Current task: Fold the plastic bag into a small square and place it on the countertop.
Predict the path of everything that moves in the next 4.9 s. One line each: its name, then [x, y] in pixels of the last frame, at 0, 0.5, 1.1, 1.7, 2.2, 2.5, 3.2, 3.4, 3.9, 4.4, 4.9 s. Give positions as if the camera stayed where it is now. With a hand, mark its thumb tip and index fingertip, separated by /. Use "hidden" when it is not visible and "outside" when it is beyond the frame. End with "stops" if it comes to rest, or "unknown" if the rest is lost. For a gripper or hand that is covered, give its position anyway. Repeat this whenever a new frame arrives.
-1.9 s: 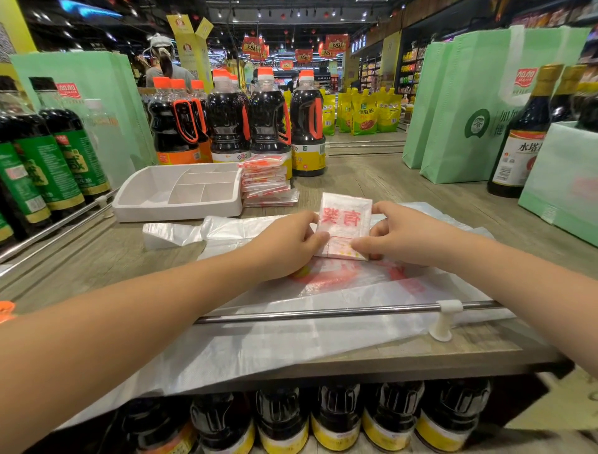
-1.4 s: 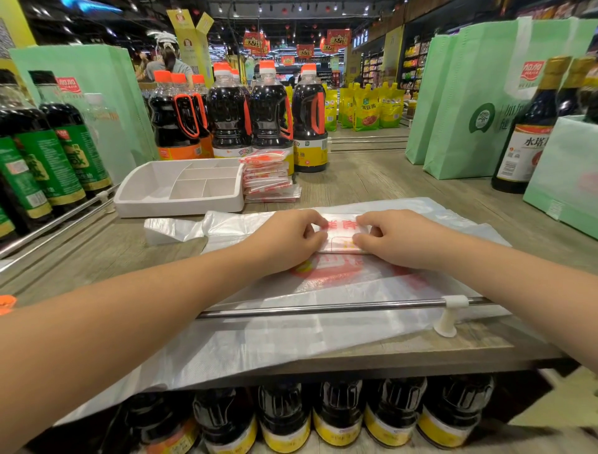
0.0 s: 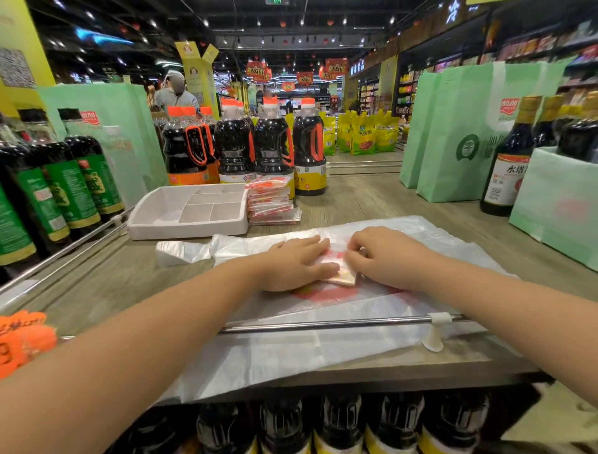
folded white plastic bag with red print: [338, 267] [329, 259] [326, 259] [329, 261] [331, 251] [327, 240] [328, 212] [323, 213] stops
translucent plastic bag with red round logo: [329, 290] [329, 290] [329, 290] [329, 290] [329, 290] [329, 290] [329, 290] [329, 290] [329, 290] [324, 273] [325, 269]
left hand: [332, 262]/[328, 239] [320, 253]/[320, 248] [308, 257]/[308, 255] [311, 266]/[310, 245] [317, 261]/[318, 226] [311, 239]/[308, 213] [312, 226]/[313, 228] [317, 226]/[309, 232] [316, 223]/[307, 230] [301, 314]/[316, 282] [290, 338]/[319, 302]
right hand: [345, 253]/[357, 258] [342, 260]/[337, 247] [342, 258]/[350, 263] [351, 266]/[348, 245] [346, 264]/[346, 228] [342, 246]/[348, 229] [348, 214]/[347, 216] [337, 213]/[345, 219] [330, 217]/[338, 210] [355, 291]/[342, 277] [366, 322]/[340, 292]

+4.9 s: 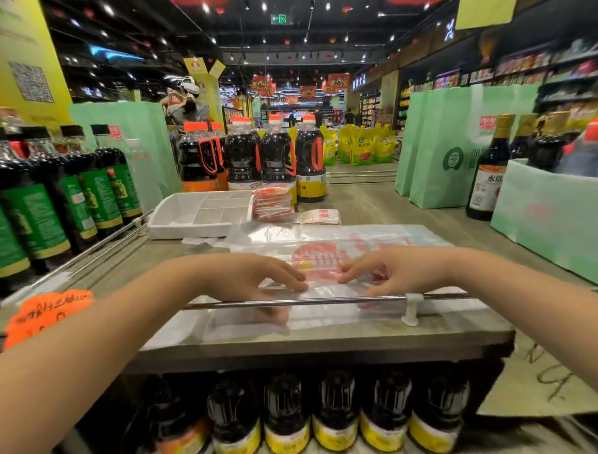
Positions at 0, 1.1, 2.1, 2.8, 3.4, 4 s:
left hand: [290, 315]/[315, 289] [257, 263]/[265, 268] [320, 292]/[334, 267] [301, 278]/[322, 262] [292, 272]/[303, 273] [279, 269]/[278, 272]
right hand: [354, 303]/[333, 281] [386, 264]/[382, 266] [348, 284]/[332, 264] [363, 286]/[352, 255] [363, 276]/[354, 258] [374, 264]/[374, 265]

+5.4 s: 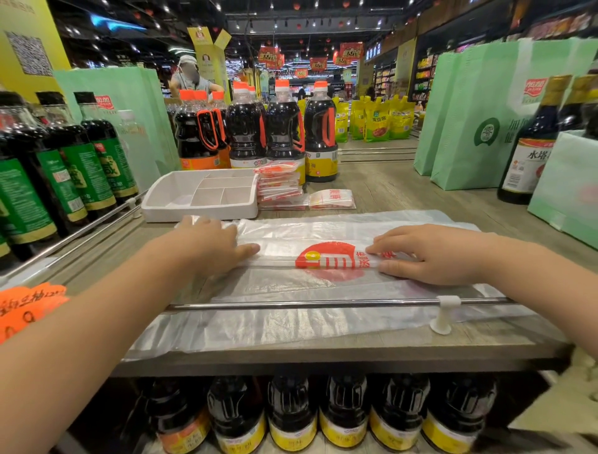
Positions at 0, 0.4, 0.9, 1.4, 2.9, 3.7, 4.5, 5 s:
translucent plastic bag with red round logo: [325, 253] [332, 252] [332, 247] [328, 230] [337, 245] [345, 231] [349, 238] [349, 237]
left hand: [259, 242]/[238, 223] [296, 265]/[317, 247] [290, 246]/[293, 244] [296, 234]/[290, 214] [304, 238]/[294, 244] [337, 216]/[340, 223] [334, 254]/[350, 249] [337, 270]/[358, 261]
right hand: [379, 266]/[363, 250] [374, 264]/[358, 237] [392, 252]/[384, 249] [376, 220]/[370, 190] [378, 235]/[382, 233] [376, 224]/[354, 191] [370, 243]/[350, 225] [370, 246]/[348, 228]

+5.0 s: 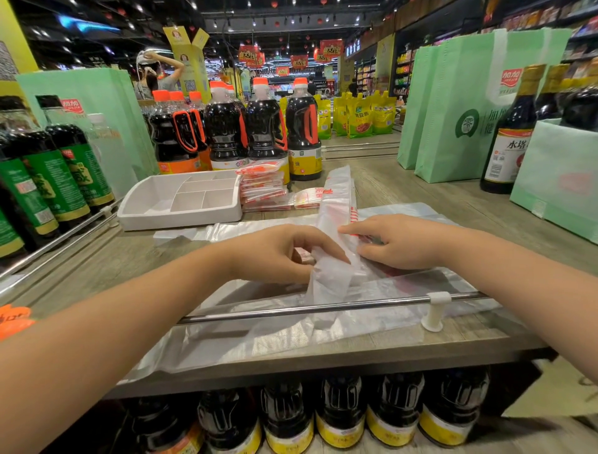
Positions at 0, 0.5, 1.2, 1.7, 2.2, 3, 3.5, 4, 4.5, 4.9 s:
translucent plastic bag with red round logo: [335, 236] [339, 234] [337, 230] [338, 227] [344, 225] [343, 219] [336, 218] [334, 220] [341, 216] [340, 212]
left hand: [325, 272]/[346, 261] [343, 244]/[336, 260] [335, 246]/[328, 224] [324, 261]/[320, 235] [325, 265]/[333, 217] [332, 235]/[332, 234] [321, 263]/[329, 245] [323, 261]/[326, 256] [321, 237]/[332, 237] [324, 227]/[330, 228]
right hand: [357, 245]/[334, 227] [356, 252]/[348, 258] [345, 265]/[340, 249] [338, 244]/[361, 254] [344, 246]/[365, 220] [371, 251]/[351, 257] [354, 251]/[344, 256] [356, 251]/[346, 252] [352, 239]/[348, 242] [351, 229]/[348, 228]

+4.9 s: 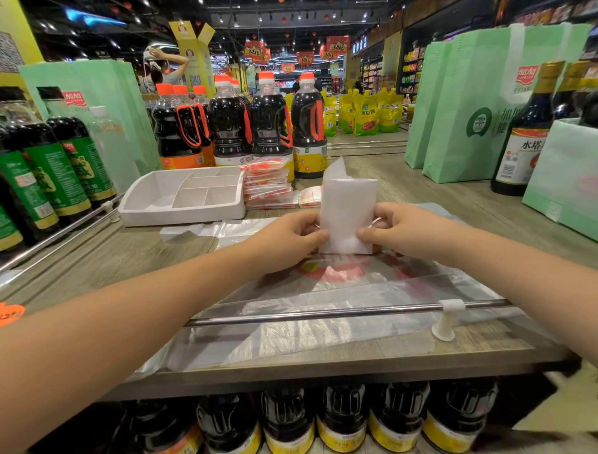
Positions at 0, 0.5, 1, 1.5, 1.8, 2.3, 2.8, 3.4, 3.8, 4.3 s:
translucent plastic bag with red round logo: [347, 212] [341, 217] [336, 218] [346, 217] [342, 217] [349, 230] [349, 224] [343, 222] [346, 231] [350, 235]
left hand: [329, 228]/[335, 229] [330, 240]/[324, 213] [341, 255]/[335, 239] [332, 255]/[339, 239] [322, 244]/[334, 241] [324, 259]/[339, 244] [325, 240]/[335, 242] [327, 228]/[313, 252] [333, 246]/[323, 236] [326, 251]/[337, 234]
right hand: [357, 230]/[355, 229] [351, 231]/[361, 207] [362, 235]/[371, 241] [348, 250]/[346, 232] [352, 265]/[343, 233] [372, 246]/[348, 250] [359, 238]/[349, 241] [356, 230]/[353, 198] [347, 248]/[357, 245] [355, 260]/[351, 240]

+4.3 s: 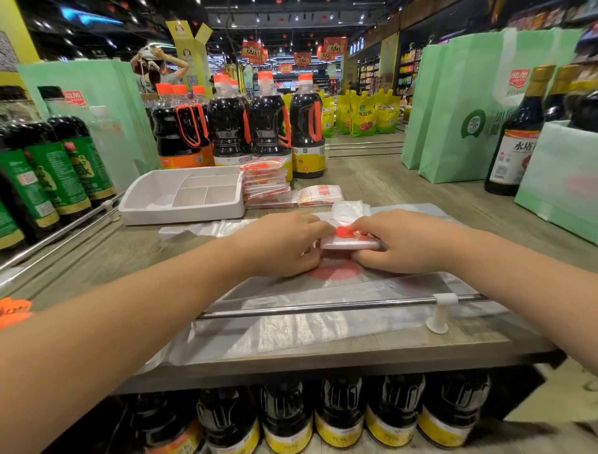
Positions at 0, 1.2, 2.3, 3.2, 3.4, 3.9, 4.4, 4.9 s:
translucent plastic bag with red round logo: [348, 232] [352, 241] [338, 241] [327, 250] [327, 250] [329, 250] [325, 255] [325, 256]
left hand: [324, 248]/[335, 232] [324, 249]/[343, 239] [314, 229]/[312, 244] [324, 245]/[320, 234] [326, 251]/[321, 227] [304, 250]/[309, 229] [316, 250]/[316, 225] [316, 258]/[312, 228]
right hand: [353, 256]/[349, 237] [368, 253]/[350, 251] [349, 233]/[359, 214] [327, 250]/[325, 233] [331, 250]/[330, 227] [349, 251]/[341, 237] [331, 257]/[323, 229] [334, 248]/[350, 247]

